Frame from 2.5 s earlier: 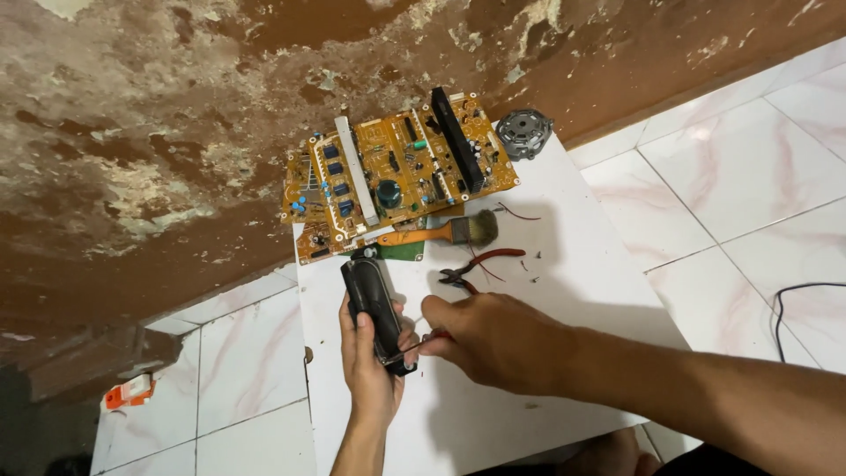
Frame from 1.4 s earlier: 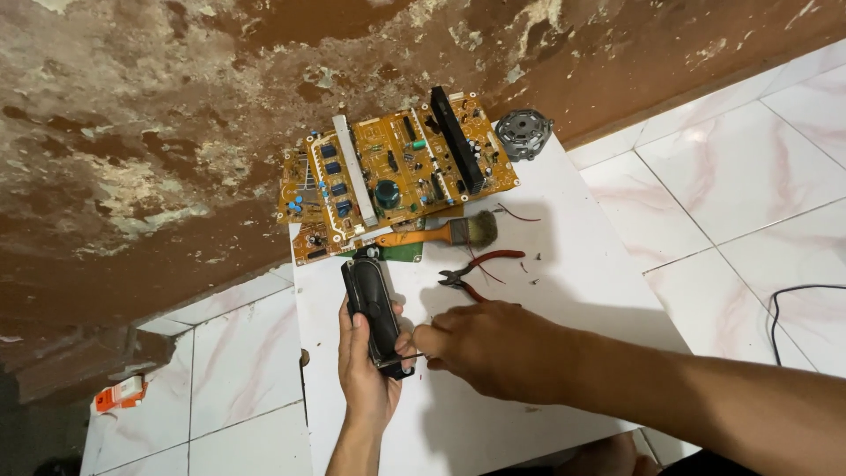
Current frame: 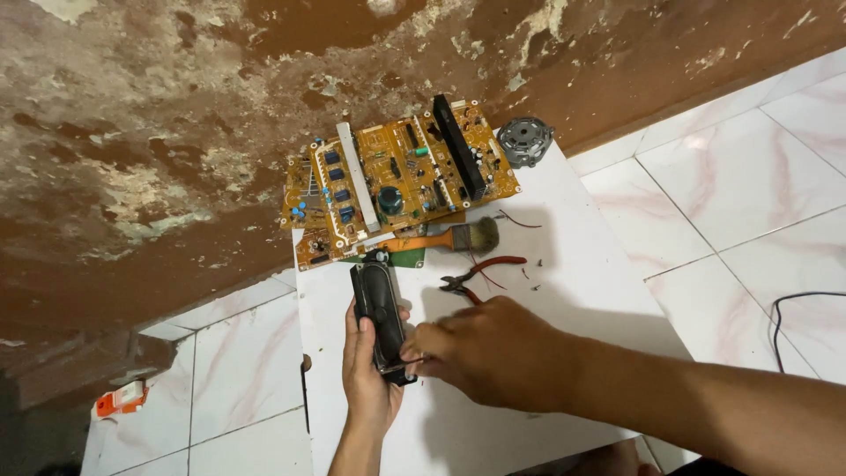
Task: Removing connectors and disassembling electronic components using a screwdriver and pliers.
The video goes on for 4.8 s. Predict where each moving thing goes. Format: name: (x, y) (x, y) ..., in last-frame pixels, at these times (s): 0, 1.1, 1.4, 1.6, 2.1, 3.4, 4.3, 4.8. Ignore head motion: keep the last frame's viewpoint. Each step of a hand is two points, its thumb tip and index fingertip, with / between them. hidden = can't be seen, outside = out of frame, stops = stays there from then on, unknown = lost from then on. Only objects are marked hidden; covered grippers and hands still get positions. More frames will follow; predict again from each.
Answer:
oblong metal-framed speaker: (379, 315) (384, 316) (385, 317) (384, 316) (383, 310) (369, 333) (380, 331) (382, 332)
black plastic speaker housing: (371, 324) (377, 324) (378, 325) (379, 322) (376, 315) (380, 326) (390, 327) (393, 328)
red-handled screwdriver: (416, 361) (418, 356) (436, 337) (440, 331) (424, 355) (464, 352) (447, 364) (453, 355)
left hand: (364, 320)/(372, 291) (370, 323)/(374, 289) (372, 322)/(376, 290) (371, 325)/(367, 290) (377, 330)/(359, 291) (372, 327)/(377, 303) (390, 326)/(394, 326) (394, 325)/(394, 320)
right hand: (425, 370)/(433, 350) (424, 361)/(414, 358) (474, 326)/(439, 333) (460, 338)/(442, 341) (425, 359)/(431, 365) (477, 358)/(474, 357) (477, 373)/(472, 373) (451, 357)/(456, 359)

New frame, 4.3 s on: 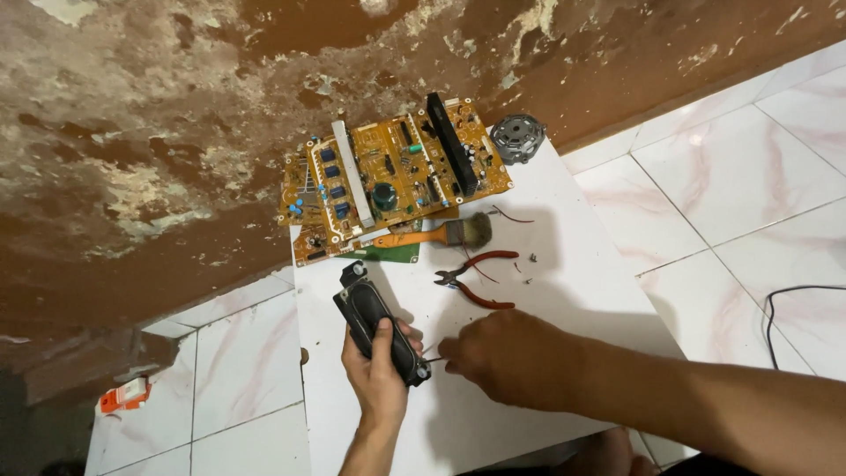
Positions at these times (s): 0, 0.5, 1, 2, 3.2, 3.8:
black plastic speaker housing: (385, 323) (388, 324) (389, 321) (388, 321) (369, 330) (367, 329)
red-handled screwdriver: (440, 358) (444, 348) (445, 356) (463, 331) (437, 357) (440, 346)
left hand: (385, 321)/(389, 322) (389, 321)/(389, 316) (390, 321)/(391, 317) (390, 320)/(389, 312) (385, 318)/(381, 303) (383, 316)/(380, 301)
right hand: (470, 366)/(465, 366) (443, 350)/(447, 352) (455, 365)/(473, 354) (444, 342)/(456, 316) (454, 363)/(454, 361) (447, 349)/(444, 343)

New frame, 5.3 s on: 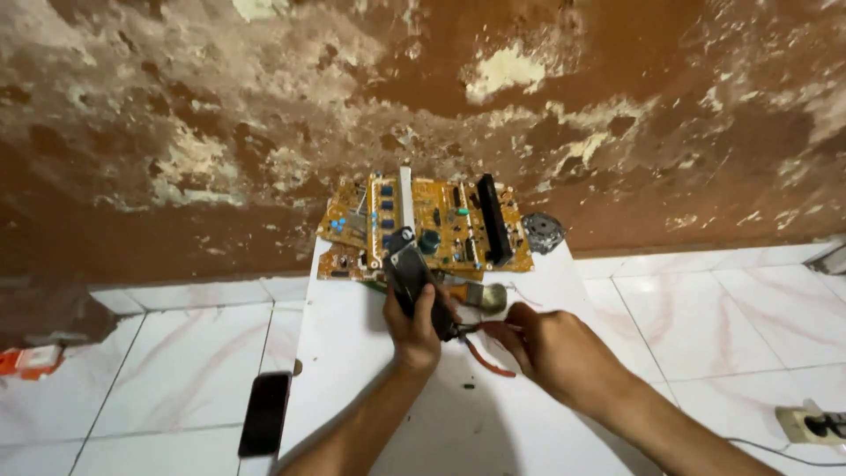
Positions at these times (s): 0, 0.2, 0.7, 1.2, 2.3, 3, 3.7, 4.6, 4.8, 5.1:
oblong metal-framed speaker: (415, 286) (417, 285) (417, 288) (417, 287) (436, 291) (439, 294) (443, 301) (490, 316) (501, 319) (524, 311)
black plastic speaker housing: (410, 294) (409, 286) (393, 286) (408, 272) (456, 259) (419, 278) (401, 289) (455, 308) (420, 296) (409, 299)
red-handled screwdriver: (500, 325) (490, 327) (492, 323) (497, 322) (493, 314) (495, 331) (544, 327) (529, 294) (537, 299) (550, 265)
left hand: (432, 282)/(432, 279) (430, 285)/(427, 275) (430, 286)/(428, 279) (432, 283)/(431, 283) (451, 288)/(454, 289) (448, 289)/(451, 284) (435, 290)/(450, 279) (494, 335)/(487, 280) (454, 304)/(466, 285) (431, 292)/(448, 261)
right hand: (492, 328)/(503, 331) (495, 335)/(485, 330) (490, 338)/(492, 313) (518, 332)/(504, 325) (481, 336)/(479, 333) (485, 342)/(488, 334) (543, 344)/(548, 340) (488, 318)/(495, 300) (497, 314)/(500, 295) (529, 282)/(523, 261)

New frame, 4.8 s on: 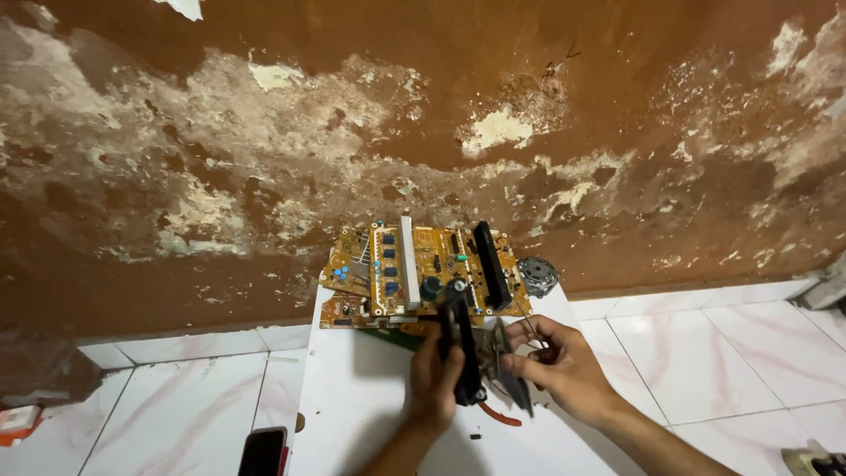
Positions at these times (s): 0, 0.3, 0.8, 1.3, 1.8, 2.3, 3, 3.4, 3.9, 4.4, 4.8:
oblong metal-framed speaker: (506, 365) (528, 355) (538, 354) (537, 355) (536, 348) (522, 346) (475, 353) (448, 342) (468, 354) (446, 341) (450, 348)
black plastic speaker housing: (461, 346) (455, 345) (455, 346) (460, 352) (461, 384) (395, 403) stops
red-handled screwdriver: (541, 344) (550, 310) (550, 304) (547, 306) (552, 304) (539, 299) (521, 369) (570, 321) (543, 331) (552, 345) (552, 345)
orange-handled paintbrush: (423, 329) (423, 329) (423, 329) (423, 329) (423, 329) (423, 329) (423, 329) (423, 329) (423, 329) (476, 338) (497, 328)
left hand: (461, 351)/(470, 332) (438, 340)/(451, 308) (440, 342)/(460, 325) (457, 344)/(464, 329) (463, 347)/(469, 341) (458, 353)/(448, 357) (498, 383)/(470, 319) (475, 357)/(435, 310) (486, 364)/(460, 318) (459, 347)/(437, 310) (452, 348)/(452, 322)
right hand: (503, 360)/(504, 341) (531, 327)/(524, 306) (542, 319)/(528, 314) (540, 318)/(529, 315) (541, 313)/(537, 313) (537, 315)/(531, 317) (510, 334)/(508, 343) (575, 329)/(562, 320) (541, 341)/(542, 329) (490, 354)/(484, 331) (522, 333)/(514, 317)

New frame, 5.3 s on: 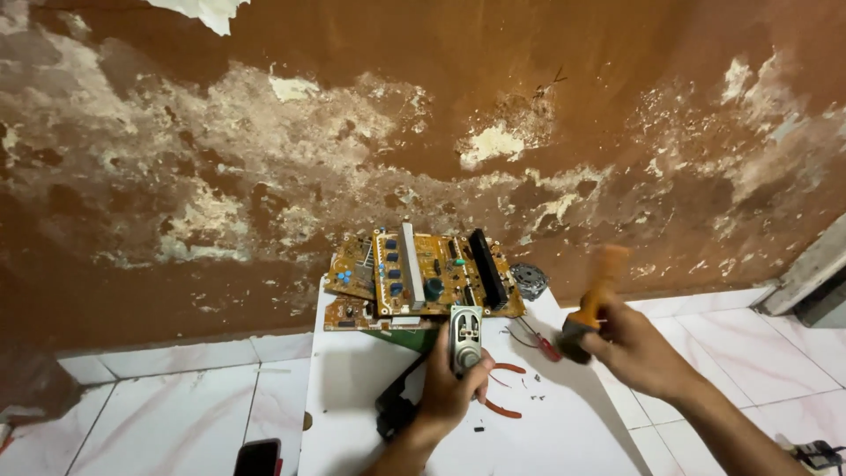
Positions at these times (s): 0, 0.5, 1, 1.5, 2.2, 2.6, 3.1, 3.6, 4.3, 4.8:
oblong metal-framed speaker: (467, 345) (468, 351) (470, 349) (477, 355) (469, 353) (461, 352) (442, 343) (436, 345) (429, 340) (448, 341)
orange-handled paintbrush: (591, 305) (704, 363) (695, 329) (641, 261) (612, 254) (614, 272) (584, 305) (558, 329) (562, 324) (554, 320)
left hand: (486, 360)/(476, 332) (494, 380)/(461, 330) (497, 373)/(479, 350) (502, 373)/(485, 347) (496, 372)/(471, 324) (486, 370)/(447, 320) (457, 349)/(436, 319) (446, 343)/(423, 317) (421, 347)/(418, 315) (428, 356)/(427, 311)
right hand: (587, 339)/(577, 335) (510, 380)/(499, 366) (527, 371)/(503, 354) (517, 337)/(506, 329) (518, 347)/(507, 341) (511, 359)/(496, 349) (489, 374)/(485, 368) (477, 396)/(465, 392) (483, 385)/(470, 377) (485, 397)/(470, 387)

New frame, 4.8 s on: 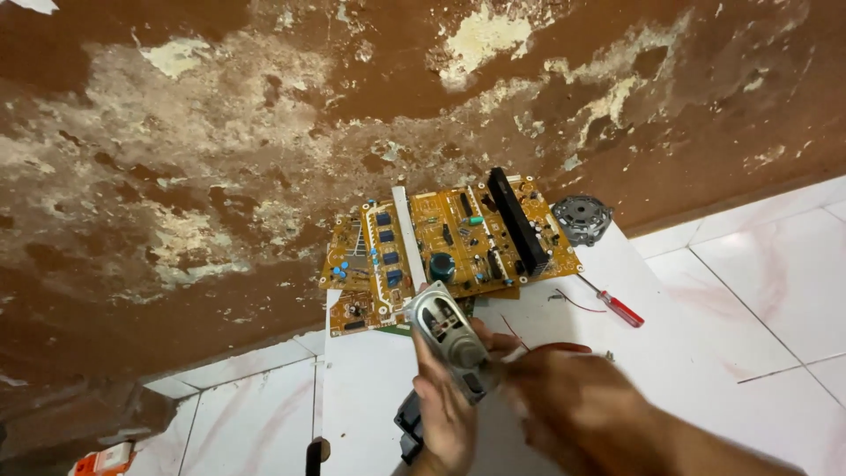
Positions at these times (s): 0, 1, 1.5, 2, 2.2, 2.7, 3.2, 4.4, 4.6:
oblong metal-framed speaker: (453, 342) (501, 338) (515, 352) (503, 359) (493, 353) (480, 353) (468, 351) (458, 343) (456, 349)
orange-handled paintbrush: (535, 403) (583, 411) (627, 371) (615, 400) (628, 360) (611, 386) (542, 432) (505, 379) (519, 440)
left hand: (417, 380)/(427, 300) (485, 365)/(486, 296) (498, 357)/(499, 303) (475, 345)/(519, 376) (461, 349)/(510, 370) (440, 347)/(480, 348) (423, 354)/(478, 329) (416, 360)/(448, 324) (410, 359)/(471, 337)
right hand: (522, 408)/(494, 401) (529, 389)/(517, 368) (570, 349)/(578, 319) (545, 360)/(539, 331) (555, 335)/(545, 315) (539, 362)/(530, 347) (508, 410)/(500, 405) (507, 410)/(494, 406) (497, 422)/(489, 426)

